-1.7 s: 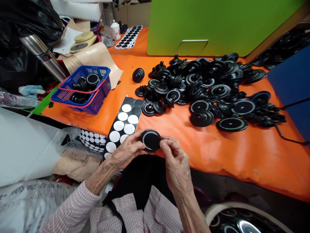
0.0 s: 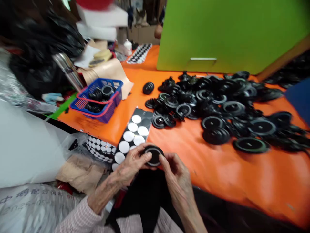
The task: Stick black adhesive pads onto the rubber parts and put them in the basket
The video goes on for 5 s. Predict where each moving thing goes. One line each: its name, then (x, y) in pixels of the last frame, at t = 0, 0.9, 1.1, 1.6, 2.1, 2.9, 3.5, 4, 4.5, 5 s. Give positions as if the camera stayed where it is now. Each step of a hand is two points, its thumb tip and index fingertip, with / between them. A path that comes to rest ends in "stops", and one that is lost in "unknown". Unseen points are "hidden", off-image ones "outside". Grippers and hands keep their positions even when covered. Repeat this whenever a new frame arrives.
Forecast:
black backing sheet with white circles: (131, 141) (133, 148) (134, 145) (134, 143) (139, 144) stops
round black adhesive pad: hidden hidden hidden (149, 109) (156, 133) (199, 160) (188, 163) (177, 160) (170, 157) (167, 157)
round black rubber part: hidden hidden hidden hidden hidden (191, 108) (165, 144) (167, 156) stops
left hand: (155, 155)/(157, 148) (143, 122)/(139, 120) (144, 119)/(143, 119) (142, 118)/(144, 110) (155, 129)/(150, 134) (197, 122)/(200, 118) (169, 142)/(166, 141) (170, 159)/(167, 144) (169, 165)/(172, 150) (168, 164)/(171, 150)
right hand: (160, 155)/(161, 160) (148, 139)/(145, 132) (150, 128)/(149, 119) (148, 116)/(146, 116) (161, 140)/(156, 135) (211, 164)/(202, 166) (196, 166)/(196, 160) (187, 160)/(184, 161) (181, 159)/(177, 161) (177, 157)/(174, 160)

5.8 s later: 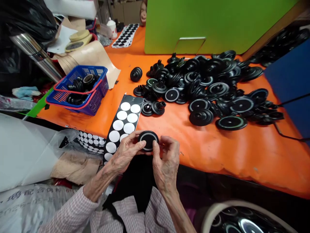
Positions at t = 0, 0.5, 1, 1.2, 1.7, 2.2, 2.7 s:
black backing sheet with white circles: (121, 129) (121, 129) (120, 141) (120, 141) (114, 141) (110, 148) (107, 155)
round black adhesive pad: (148, 141) (105, 105) hidden hidden hidden hidden hidden
round black rubber part: (148, 141) (105, 106) hidden hidden hidden hidden hidden
left hand: (148, 142)/(149, 134) (105, 98)/(109, 96) (107, 138)/(104, 137) (110, 138)/(103, 137) (101, 149)/(99, 144) (95, 160)/(95, 154) (75, 150)/(82, 148)
right hand: (156, 141)/(158, 141) (107, 99)/(115, 108) (138, 136)/(138, 131) (134, 133)/(136, 128) (123, 120)/(122, 113) (119, 132)/(117, 122) (116, 146)/(118, 128)

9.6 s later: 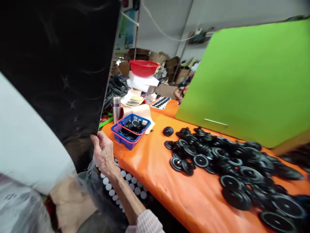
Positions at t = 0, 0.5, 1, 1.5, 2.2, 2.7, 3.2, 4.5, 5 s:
long strip of black adhesive pads: (63, 78) (177, 82) (159, 142) (152, 149) (156, 138) (153, 138) (155, 138) (155, 143) (155, 143)
round black rubber part: hidden hidden hidden hidden (288, 222) (281, 207) (253, 190) (245, 204) (245, 204)
right hand: (93, 134)/(90, 142) (192, 84)/(184, 87) (177, 102)/(178, 99) (180, 146)/(177, 145) (202, 190)/(199, 176) (264, 207)/(261, 198) (237, 191)/(234, 181) (293, 225)/(280, 215) (262, 221)/(253, 220)

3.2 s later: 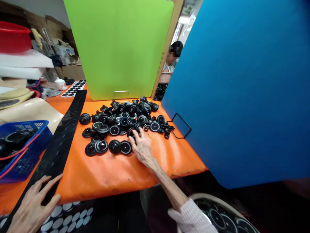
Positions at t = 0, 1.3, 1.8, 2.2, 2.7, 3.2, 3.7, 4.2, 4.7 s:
long strip of black adhesive pads: (62, 139) (56, 148) stops
round black rubber part: (91, 149) (91, 149) (81, 158) (81, 176) (95, 177) (98, 179) (99, 178) (94, 170) (88, 167)
round black rubber part: (133, 134) (129, 148) stops
small black cap: hidden hidden hidden hidden (110, 177) (109, 181) (108, 183) hidden hidden
left hand: (56, 187)/(62, 172) (83, 158)/(81, 149) (84, 156)/(81, 154) (80, 170)/(86, 166) (104, 180)/(98, 169) (106, 181)/(105, 168) (102, 185)/(103, 169) (97, 173)/(97, 164) (96, 171)/(94, 160)
right hand: (132, 139)/(131, 133) (152, 138)/(150, 136) (143, 147)/(142, 149) unknown

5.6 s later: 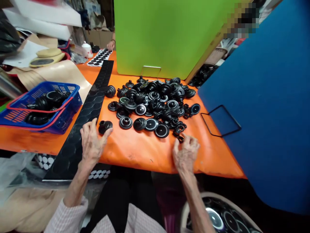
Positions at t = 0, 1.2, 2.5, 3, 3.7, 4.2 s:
round black rubber part: (125, 122) (131, 145) (113, 128) stops
round black rubber part: (139, 124) (139, 124) (137, 131) (134, 134) (132, 142) (133, 142)
round black rubber part: (151, 124) (151, 124) (145, 125) (140, 126) stops
small black cap: (181, 138) (141, 147) (146, 131) (148, 131) (139, 146) (136, 148)
left hand: (113, 129)/(104, 122) (135, 152)/(133, 136) (140, 135)/(135, 129) (130, 135)/(131, 131) (136, 143)/(135, 138) (136, 148)/(135, 140)
right hand: (176, 138)/(176, 135) (139, 152)/(139, 143) (145, 139)/(144, 133) (148, 133)/(148, 128) (138, 149)/(136, 140) (137, 146)/(137, 142)

